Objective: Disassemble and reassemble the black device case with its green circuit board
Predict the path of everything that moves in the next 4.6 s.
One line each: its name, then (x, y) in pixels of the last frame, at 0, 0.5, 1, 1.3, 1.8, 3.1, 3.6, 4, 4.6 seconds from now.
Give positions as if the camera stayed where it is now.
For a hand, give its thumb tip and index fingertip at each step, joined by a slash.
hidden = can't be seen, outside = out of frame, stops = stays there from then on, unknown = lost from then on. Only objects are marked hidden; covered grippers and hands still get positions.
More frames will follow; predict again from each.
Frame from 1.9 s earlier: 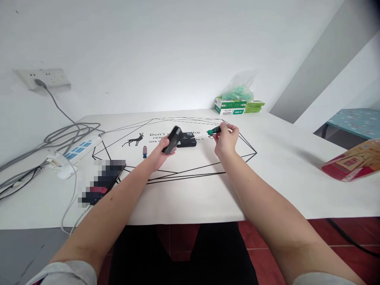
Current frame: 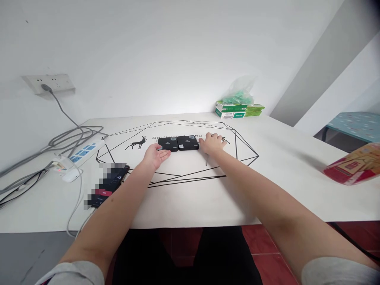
green and black screwdriver: (208, 156) (208, 156) (208, 156) (208, 156) (208, 156) (193, 140) stops
black device case: (188, 142) (183, 144) (189, 159) (191, 161) (188, 165) stops
left hand: (162, 147)/(160, 146) (166, 150)/(168, 147) (177, 152)/(177, 150) (195, 164)/(185, 139) (187, 176)/(188, 146) (189, 180)/(190, 158) (190, 181)/(189, 157) (193, 182)/(193, 162) (193, 182)/(191, 160)
right hand: (202, 137)/(207, 137) (175, 138)/(178, 139) (177, 156)/(179, 151) (179, 149)/(178, 143) (187, 144)/(181, 144) (186, 143)/(196, 127) (188, 138)/(198, 129) (187, 140)/(195, 130) (187, 140)/(193, 128)

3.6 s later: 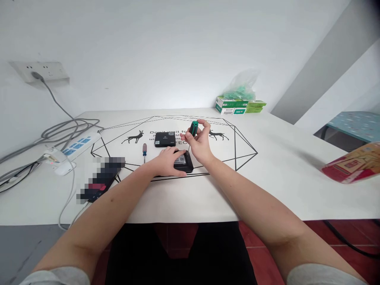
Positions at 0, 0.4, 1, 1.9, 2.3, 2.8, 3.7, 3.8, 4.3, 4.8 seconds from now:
green and black screwdriver: (193, 133) (192, 133) (191, 134) (189, 139) stops
right hand: (186, 132)/(196, 124) (185, 134)/(194, 124) (185, 134)/(191, 122) (192, 129)/(186, 125) (197, 127)/(188, 129) (188, 131)/(190, 126) (190, 132)/(188, 125) (194, 131)/(186, 126) (181, 135)/(189, 127) (197, 133)/(186, 126)

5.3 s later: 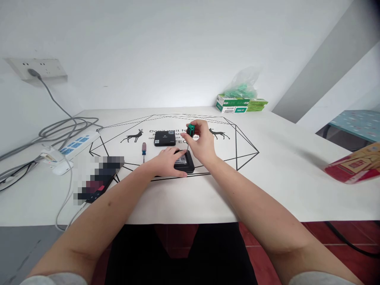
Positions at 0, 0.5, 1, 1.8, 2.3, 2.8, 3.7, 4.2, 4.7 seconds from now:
left hand: (187, 176)/(186, 152) (187, 176)/(186, 152) (187, 176)/(186, 153) (189, 175)/(187, 152) (189, 175)/(186, 151) (189, 175)/(186, 152) (189, 174)/(186, 152) (184, 156)/(182, 152) (159, 145)/(161, 143)
right hand: (182, 134)/(189, 125) (196, 130)/(186, 123) (183, 135)/(187, 123) (186, 132)/(191, 121) (185, 133)/(189, 123) (186, 134)/(189, 122) (187, 132)/(193, 119) (190, 127)/(199, 117) (190, 128)/(198, 119)

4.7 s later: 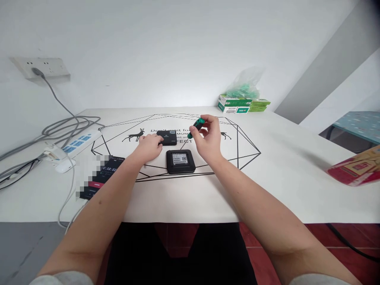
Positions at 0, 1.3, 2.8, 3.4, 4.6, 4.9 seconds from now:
green and black screwdriver: (195, 130) (186, 137) stops
black device case: (180, 161) (194, 166) stops
left hand: (161, 144)/(163, 142) (188, 184)/(186, 151) stops
right hand: (191, 128)/(200, 118) (185, 136)/(185, 125) (182, 134)/(188, 129) (195, 131)/(184, 127) (190, 133)/(185, 129) (184, 136)/(186, 126)

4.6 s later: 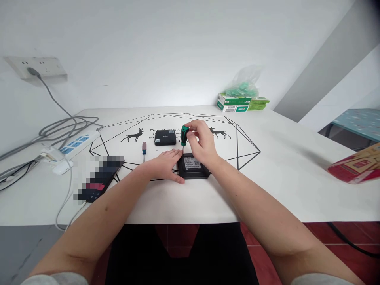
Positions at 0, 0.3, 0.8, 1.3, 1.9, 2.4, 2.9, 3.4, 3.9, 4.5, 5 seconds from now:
right hand: (189, 133)/(184, 129) (183, 136)/(185, 126) (194, 136)/(184, 128) (185, 135)/(186, 126) (186, 135)/(184, 129) (183, 135)/(184, 123) (186, 133)/(188, 121) stops

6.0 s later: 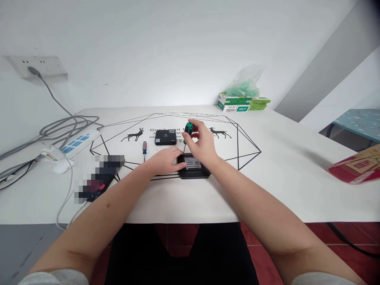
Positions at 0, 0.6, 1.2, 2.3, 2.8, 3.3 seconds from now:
green and black screwdriver: (188, 134) (188, 134) (193, 130) (186, 139) (183, 144) (181, 146)
left hand: (185, 163)/(183, 159) (185, 164)/(183, 159) (170, 150)/(171, 155) (184, 175)/(186, 151) stops
right hand: (183, 134)/(186, 122) (185, 133)/(187, 122) (189, 130)/(196, 118) (181, 138)/(183, 126) (174, 143)/(179, 135) (186, 135)/(178, 136)

